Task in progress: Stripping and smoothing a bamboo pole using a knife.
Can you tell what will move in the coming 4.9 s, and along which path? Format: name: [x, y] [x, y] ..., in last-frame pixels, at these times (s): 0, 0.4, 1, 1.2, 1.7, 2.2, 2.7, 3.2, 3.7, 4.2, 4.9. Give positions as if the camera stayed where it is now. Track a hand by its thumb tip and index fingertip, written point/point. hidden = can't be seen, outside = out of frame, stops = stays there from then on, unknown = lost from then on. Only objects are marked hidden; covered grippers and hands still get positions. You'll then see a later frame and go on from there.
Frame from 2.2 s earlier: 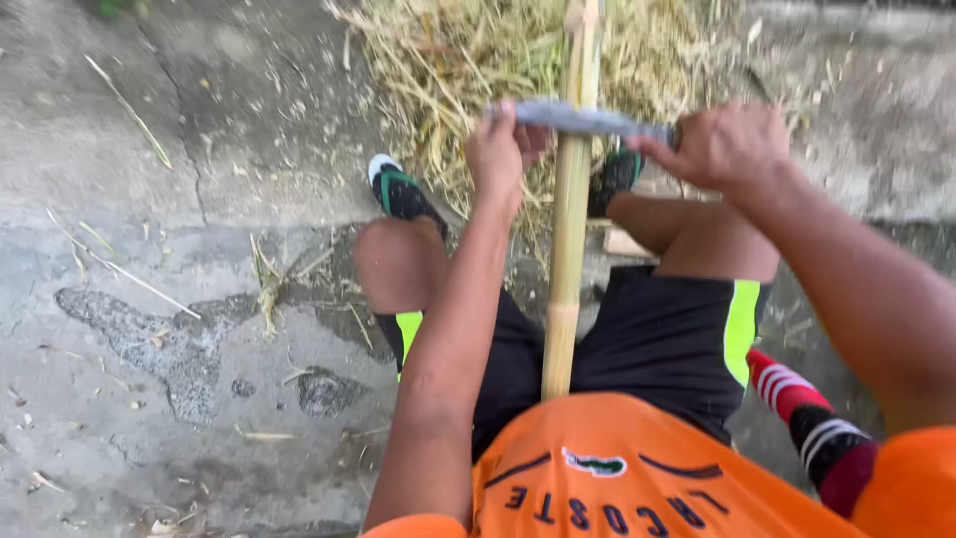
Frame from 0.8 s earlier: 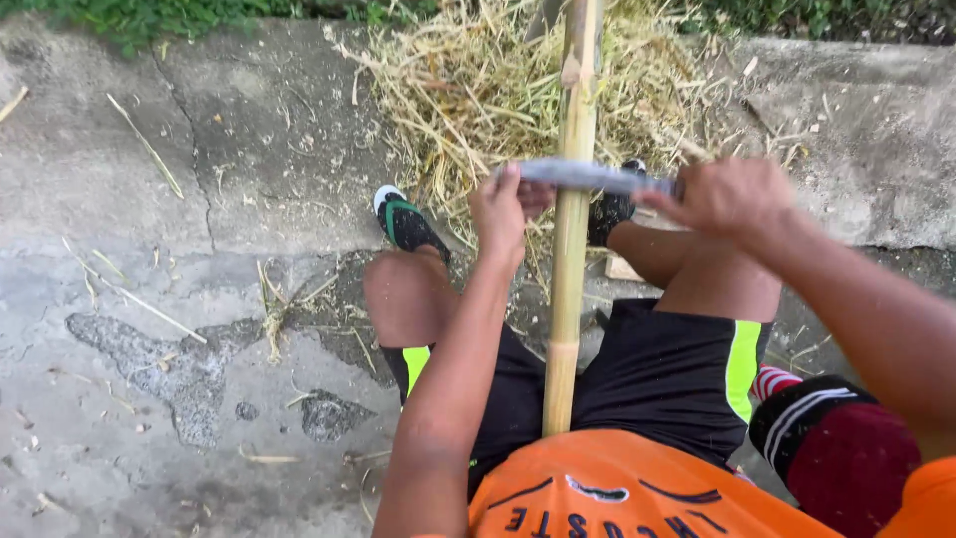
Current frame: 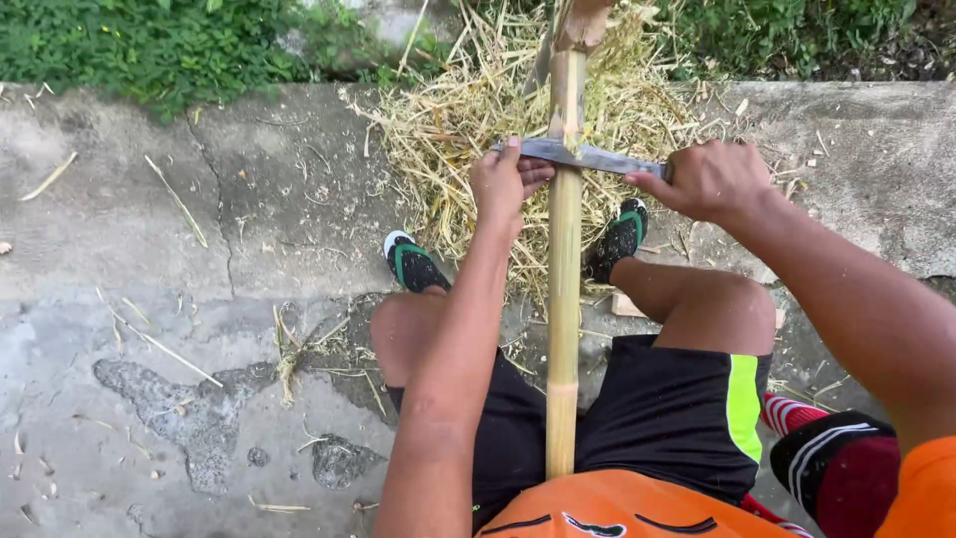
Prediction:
steel knife with dark handle: [600, 158] [595, 75] [579, 223] [572, 281] [567, 276] [564, 254] [563, 151] [560, 172] [555, 203] [551, 167] [548, 90]
left hand: [510, 133]/[527, 131] [503, 52]/[523, 60] [499, 204]/[518, 204] [514, 257]/[525, 270] [510, 244]/[518, 248] [501, 232]/[513, 237] [507, 112]/[521, 131] [505, 133]/[514, 147] [493, 161]/[504, 176] [497, 130]/[505, 140] [494, 81]/[497, 93]
right hand: [634, 172]/[701, 194] [617, 99]/[680, 122] [612, 249]/[646, 250] [598, 306]/[619, 303] [597, 289]/[623, 284] [585, 272]/[616, 276] [584, 182]/[617, 210] [585, 190]/[607, 215] [576, 217]/[601, 234] [575, 188]/[600, 208] [574, 116]/[612, 149]

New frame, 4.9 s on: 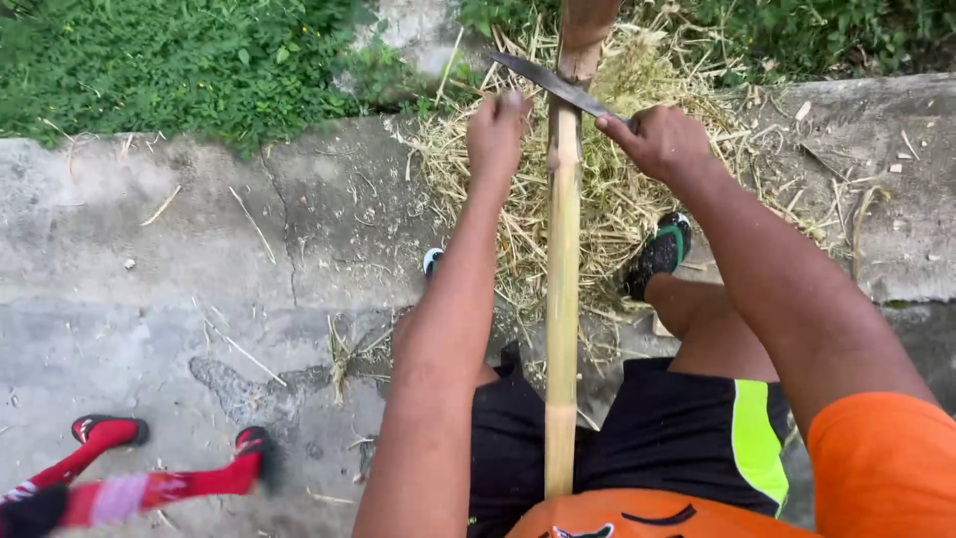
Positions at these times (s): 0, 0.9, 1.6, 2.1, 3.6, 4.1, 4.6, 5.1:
steel knife with dark handle: [575, 96] [630, 198] [603, 227] [608, 221] [580, 180] [569, 68] [565, 92] [582, 109]
bamboo pole: [563, 284] [561, 269] stops
left hand: [516, 93]/[522, 103] [595, 301]/[546, 277] [617, 323]/[581, 301] [586, 234]/[584, 234] [502, 151]/[517, 161] [492, 34]/[511, 46] [486, 46]/[503, 66] [504, 73]/[520, 85]
right hand: [600, 121]/[646, 150] [645, 254]/[676, 264] [627, 286]/[647, 289] [636, 285]/[662, 270] [608, 197]/[657, 210] [603, 92]/[648, 117] [596, 130]/[629, 141] [610, 135]/[650, 152]

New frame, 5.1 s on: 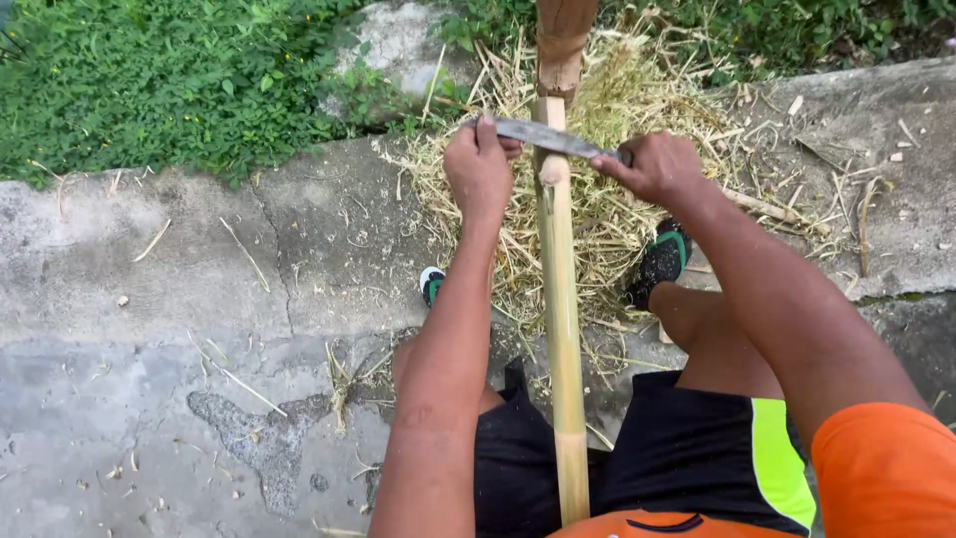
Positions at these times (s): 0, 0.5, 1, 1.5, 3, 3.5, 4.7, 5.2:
steel knife with dark handle: [565, 143] [577, 170] [593, 205] [596, 208] [593, 194] [582, 155] [617, 269] [606, 273]
left hand: [485, 116]/[501, 125] [493, 149]/[508, 158] [505, 199]/[525, 199] [511, 198]/[531, 197] [500, 170]/[519, 167] [500, 158]/[521, 158] [579, 201]/[576, 216] [580, 191]/[576, 207]
right hand: [594, 166]/[635, 179] [605, 196]/[662, 212] [627, 225]/[697, 236] [633, 226]/[707, 240] [630, 213]/[698, 228] [624, 176]/[691, 184] [633, 341]/[643, 355] [616, 332]/[634, 359]

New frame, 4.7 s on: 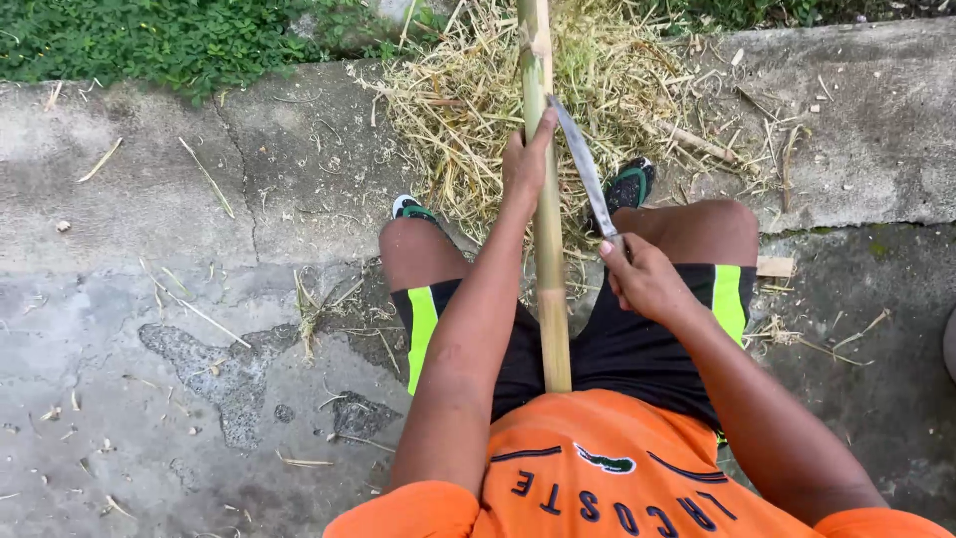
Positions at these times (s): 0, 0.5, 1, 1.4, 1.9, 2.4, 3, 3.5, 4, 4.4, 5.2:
steel knife with dark handle: [589, 176] [580, 176] [578, 162] [571, 153] [583, 163] [584, 154] [579, 162] [580, 159] [574, 154] [571, 159] [568, 150]
left hand: [550, 116]/[543, 139] [549, 108]/[542, 133] [552, 91]/[540, 126] [547, 83]/[532, 120] [556, 88]/[541, 114] [554, 86]/[539, 116] [554, 89]/[539, 112] [548, 89]/[532, 111] [546, 84]/[533, 114] [549, 89]/[534, 112] [545, 77]/[530, 109]
right hand: [603, 246]/[610, 263] [589, 233]/[604, 263] [578, 221]/[591, 249] [565, 206]/[576, 235] [584, 217]/[605, 247] [584, 211]/[611, 238] [576, 218]/[591, 247] [582, 214]/[605, 245] [571, 209]/[592, 235] [577, 222]/[584, 250] [566, 208]/[581, 240]

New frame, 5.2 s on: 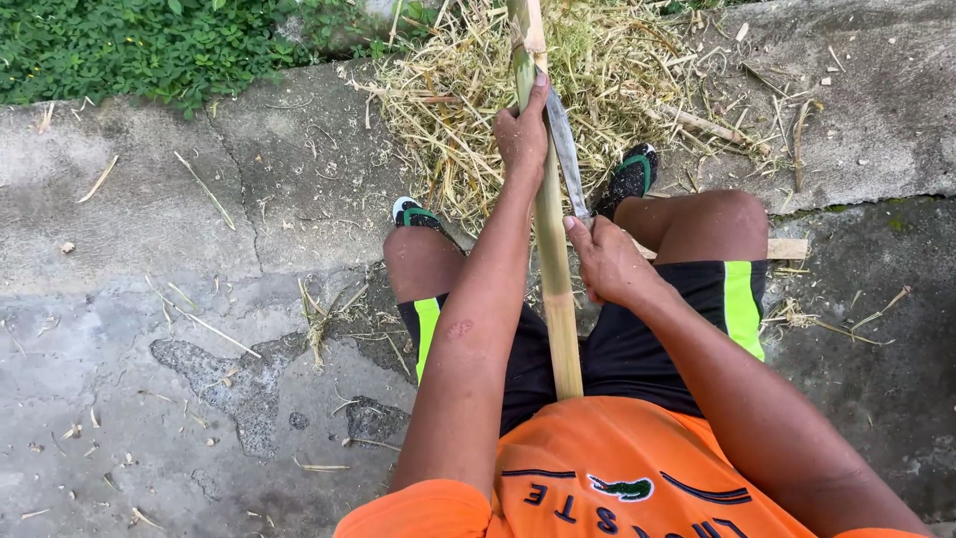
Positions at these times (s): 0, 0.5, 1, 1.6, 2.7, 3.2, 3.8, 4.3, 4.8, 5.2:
steel knife with dark handle: [568, 158] [576, 157] [572, 155] [573, 149] [571, 158] [568, 172] [568, 156] [583, 131] [574, 138] [547, 196]
bamboo pole: [548, 190] [551, 190] [546, 194] [549, 188] [537, 192] [535, 188] [529, 206] [531, 200] [535, 210] [540, 207]
left hand: [542, 80]/[528, 111] [531, 88]/[532, 115] [540, 87]/[528, 111] [539, 78]/[529, 106] [551, 88]/[517, 102] [543, 85]/[514, 109] [541, 102]/[509, 120] [549, 111]/[513, 119] [527, 151]/[503, 160] [475, 166]/[491, 181]
right hand: [568, 219]/[584, 250] [583, 219]/[581, 250] [583, 210]/[594, 246] [580, 201]/[587, 238] [583, 217]/[591, 246] [573, 188]/[559, 228] [598, 209]/[612, 239] [593, 186]/[590, 225] [606, 182]/[623, 210] [579, 218]/[620, 231]

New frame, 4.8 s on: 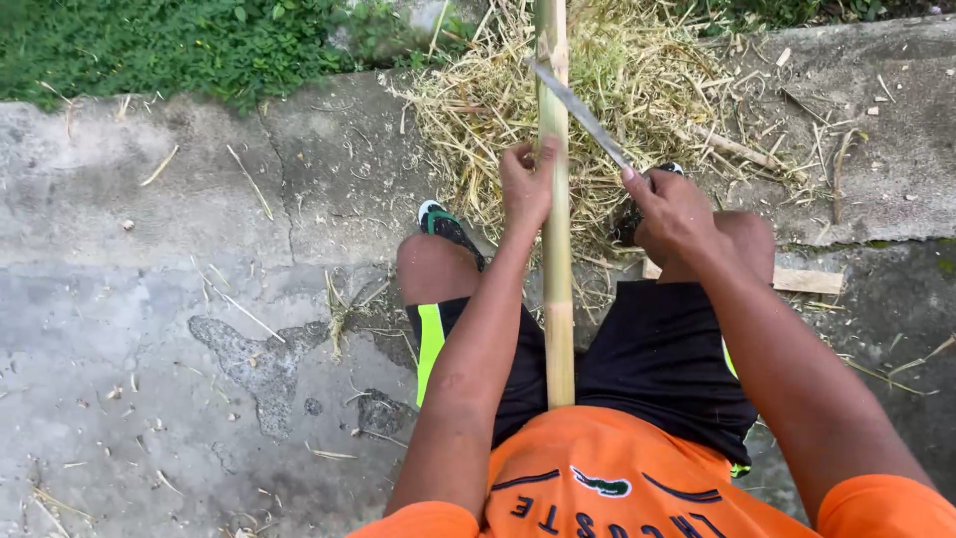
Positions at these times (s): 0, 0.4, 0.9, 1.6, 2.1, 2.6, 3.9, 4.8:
steel knife with dark handle: [596, 130] [566, 186] [552, 97] [555, 147] [555, 94] [569, 110] [566, 102] [543, 72]
left hand: [549, 142]/[528, 151] [496, 156]/[512, 171] [481, 82]/[498, 91] [475, 129]/[492, 131] [473, 94]/[493, 91] [485, 112]/[505, 111] [484, 95]/[504, 95] [478, 64]/[495, 65]
right hand: [625, 173]/[646, 202] [598, 208]/[641, 223] [585, 131]/[630, 140] [588, 159]/[638, 170] [590, 128]/[658, 135] [599, 115]/[665, 122] [608, 139]/[663, 146] [577, 79]/[637, 90]

